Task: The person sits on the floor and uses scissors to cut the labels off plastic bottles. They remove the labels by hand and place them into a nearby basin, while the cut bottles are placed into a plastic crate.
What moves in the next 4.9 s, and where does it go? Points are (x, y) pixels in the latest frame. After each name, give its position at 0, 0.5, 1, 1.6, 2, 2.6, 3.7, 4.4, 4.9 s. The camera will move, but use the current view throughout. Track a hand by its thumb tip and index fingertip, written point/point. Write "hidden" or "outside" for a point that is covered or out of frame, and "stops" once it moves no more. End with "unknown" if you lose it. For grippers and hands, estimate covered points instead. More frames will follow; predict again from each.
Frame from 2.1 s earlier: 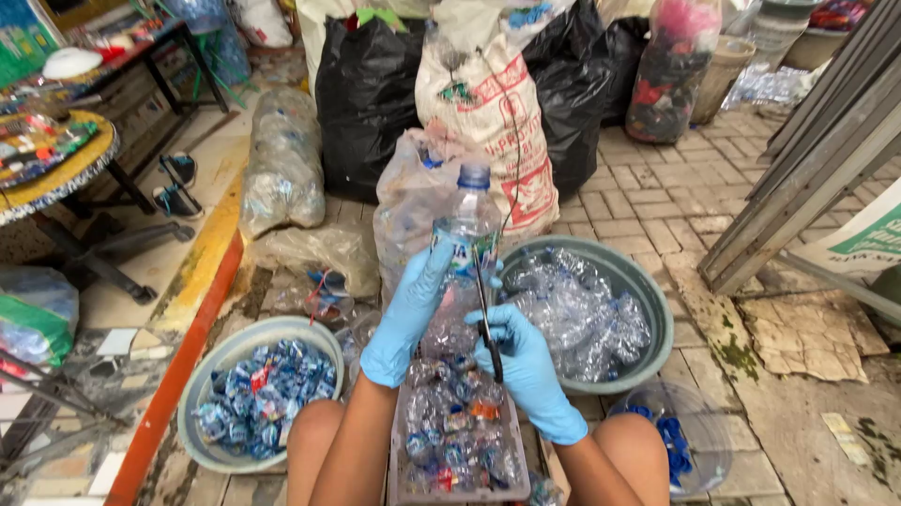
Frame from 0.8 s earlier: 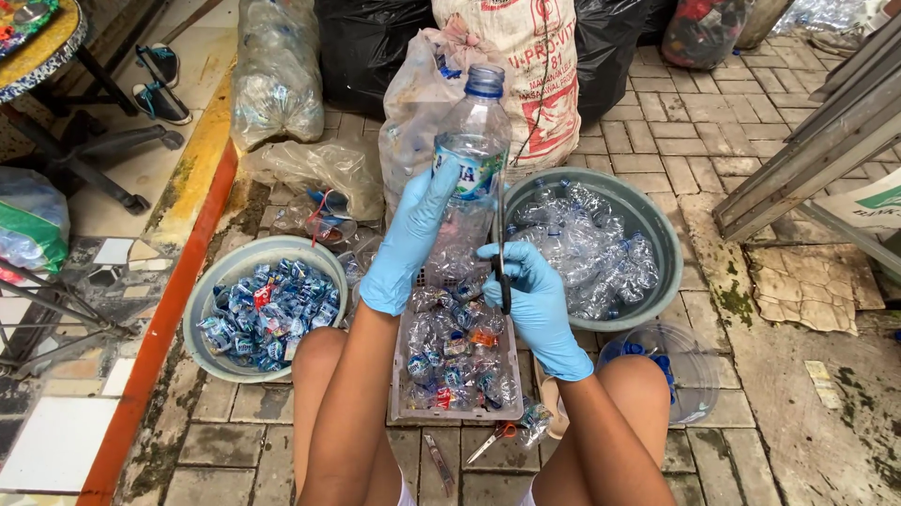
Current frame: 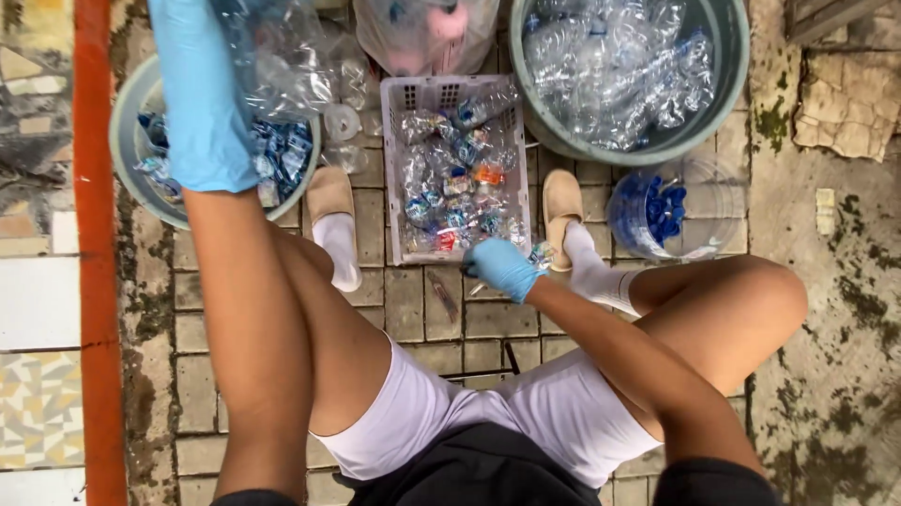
clear plastic bottle: (386, 4) (328, 26) (492, 12) (543, 91) (529, 131) (521, 170) (527, 160) (531, 157) (540, 150)
blue Aqua bottle label: outside outside (493, 20) (555, 109) (552, 115) (532, 141) (549, 125) (565, 117) (598, 108)
black-handled scissors: (481, 281) (459, 299) (465, 306) stops
right hand: (476, 270)/(473, 267) (481, 284)/(484, 286) (531, 91)/(541, 101) (572, 119)/(563, 151) (585, 124)/(578, 156) (571, 135)/(555, 126) (579, 114)/(564, 123) (603, 105)/(584, 134) (632, 90)/(611, 101)

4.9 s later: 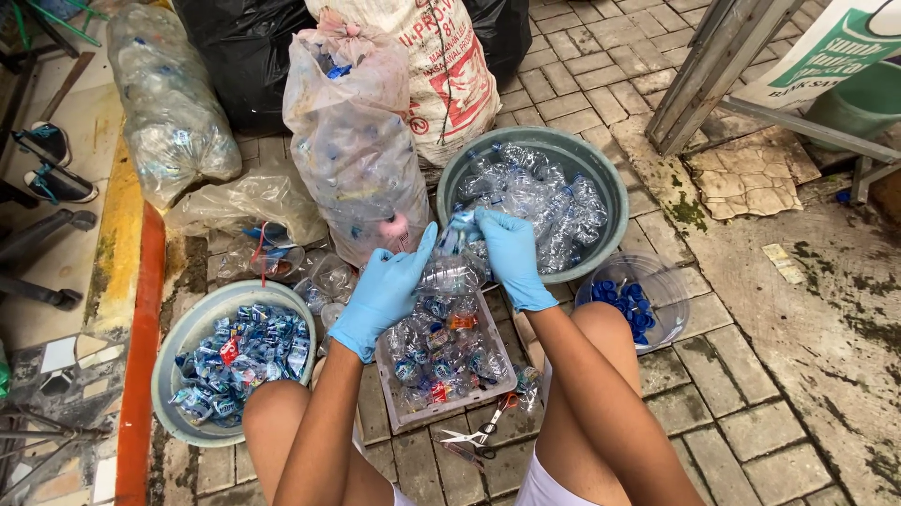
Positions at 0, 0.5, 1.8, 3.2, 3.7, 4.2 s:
clear plastic bottle: (450, 267) (459, 260) (438, 247) (533, 174) (576, 176) (576, 176)
blue Aqua bottle label: (460, 228) (483, 214) (463, 253) (278, 250) (237, 351) (237, 351)
left hand: (409, 289)/(430, 227) (420, 286)/(444, 232) (438, 286)/(443, 263) (234, 244)/(247, 245) (219, 332)/(224, 352) (221, 321)/(217, 341)
right hand: (476, 211)/(466, 221) (500, 203)/(491, 208) (463, 239)/(461, 258) (533, 183)/(526, 194) (554, 206)/(557, 215) (548, 213)/(552, 218)

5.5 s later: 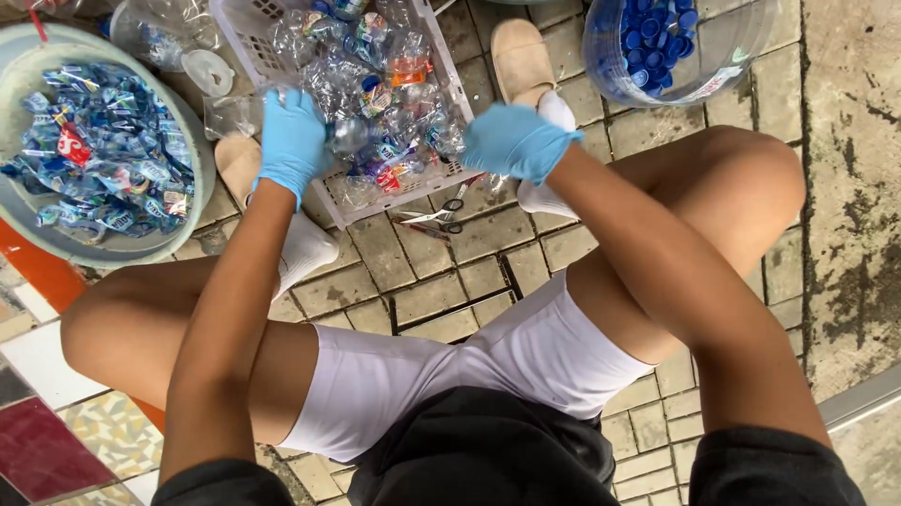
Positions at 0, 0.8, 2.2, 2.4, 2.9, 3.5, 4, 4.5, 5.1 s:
black-handled scissors: (436, 216) (427, 214) (381, 245) (366, 215) (338, 248) (341, 256) (338, 261) (341, 255) (343, 264)
clear plastic bottle: (335, 129) (134, 166) (8, 173) (35, 147) (63, 180) (99, 216) (119, 192) (119, 203) (120, 193)
blue Aqua bottle label: hidden (118, 164) outside (5, 124) (20, 159) (66, 201) (89, 176) (89, 187) (91, 177)
left hand: (319, 135)/(307, 122) (113, 202)/(113, 159) (51, 205)/outside (111, 187)/outside (131, 218)/(23, 131) (159, 248)/(53, 171) (172, 235)/(63, 138) (176, 243)/(97, 164) (176, 233)/(101, 157)
right hand: (462, 150)/(493, 166) (449, 205)/(450, 204) (394, 246)/(391, 226) (369, 210)/(363, 187) (342, 246)/(336, 221) (345, 255)/(332, 226) (345, 262)/(332, 236) (347, 256)/(334, 233) (346, 258)/(338, 247)

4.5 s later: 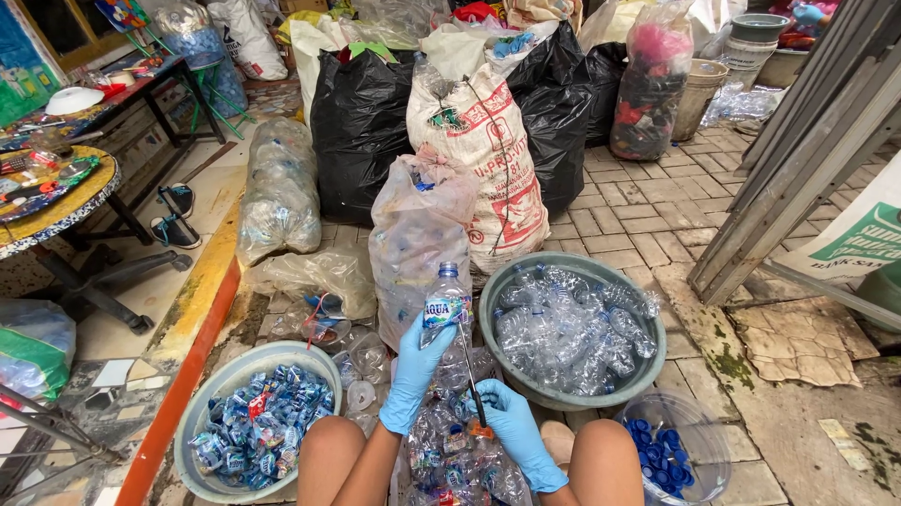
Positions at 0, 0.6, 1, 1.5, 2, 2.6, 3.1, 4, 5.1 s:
blue Aqua bottle label: (445, 311) (444, 311) (444, 310) (444, 309) (445, 310) (450, 315) (449, 317) (450, 318) (458, 323)

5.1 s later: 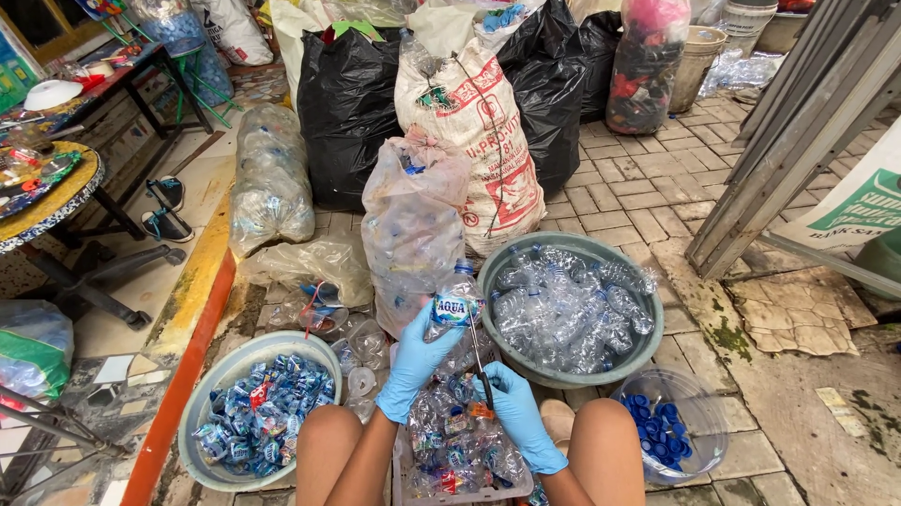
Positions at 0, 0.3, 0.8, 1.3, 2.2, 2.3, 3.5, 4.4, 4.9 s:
black-handled scissors: (481, 374) (482, 374) (484, 374) (485, 373) (490, 374) (490, 370) (516, 494) outside outside
clear plastic bottle: (453, 315) (453, 315) (456, 318) (461, 319) (471, 337) (471, 337) (389, 297) (408, 310) (465, 323)
blue Aqua bottle label: (453, 309) (453, 309) (456, 311) (461, 313) (474, 333) (476, 333) (383, 284) (405, 290) (465, 316)
left hand: (458, 333)/(449, 300) (459, 333)/(451, 301) (462, 336)/(452, 299) (465, 339)/(455, 304) (477, 356)/(468, 318) (478, 359)/(469, 319) (393, 297)/(387, 288) (416, 306)/(406, 294) (480, 335)/(460, 308)
right hand: (476, 384)/(478, 386) (477, 383)/(479, 386) (478, 384)/(480, 386) (479, 385)/(481, 383) (484, 382)/(486, 383) (483, 381)/(486, 382) (519, 499)/(520, 500) (508, 466)/(516, 472) (498, 397)/(503, 399)

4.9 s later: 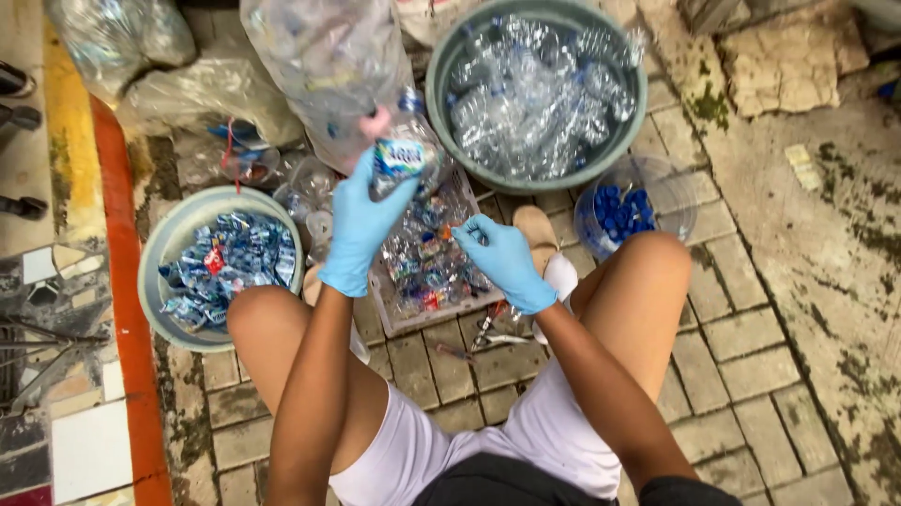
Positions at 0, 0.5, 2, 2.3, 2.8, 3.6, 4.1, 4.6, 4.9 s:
clear plastic bottle: (403, 169) (440, 204) (419, 205) (395, 212) (425, 244) (361, 211) (375, 186) (438, 167) (449, 163)
blue Aqua bottle label: (401, 159) (446, 196) (472, 198) (489, 184) (483, 179) (330, 160) (285, 177) (247, 268) (219, 289)
left hand: (425, 181)/(392, 148) (453, 229)/(437, 192) (417, 195)/(424, 185) (382, 198)/(419, 176) (420, 221)/(451, 196) (349, 189)/(351, 177) (302, 181)/(308, 181) (234, 252)/(251, 263) (222, 299)/(239, 311)
right hand: (460, 240)/(466, 241) (460, 217)/(464, 217) (505, 191)/(498, 207) (538, 184)/(524, 196) (510, 189)/(498, 199) (386, 226)/(380, 222) (384, 212)/(384, 219) (446, 170)/(443, 194) (454, 171)/(451, 191)

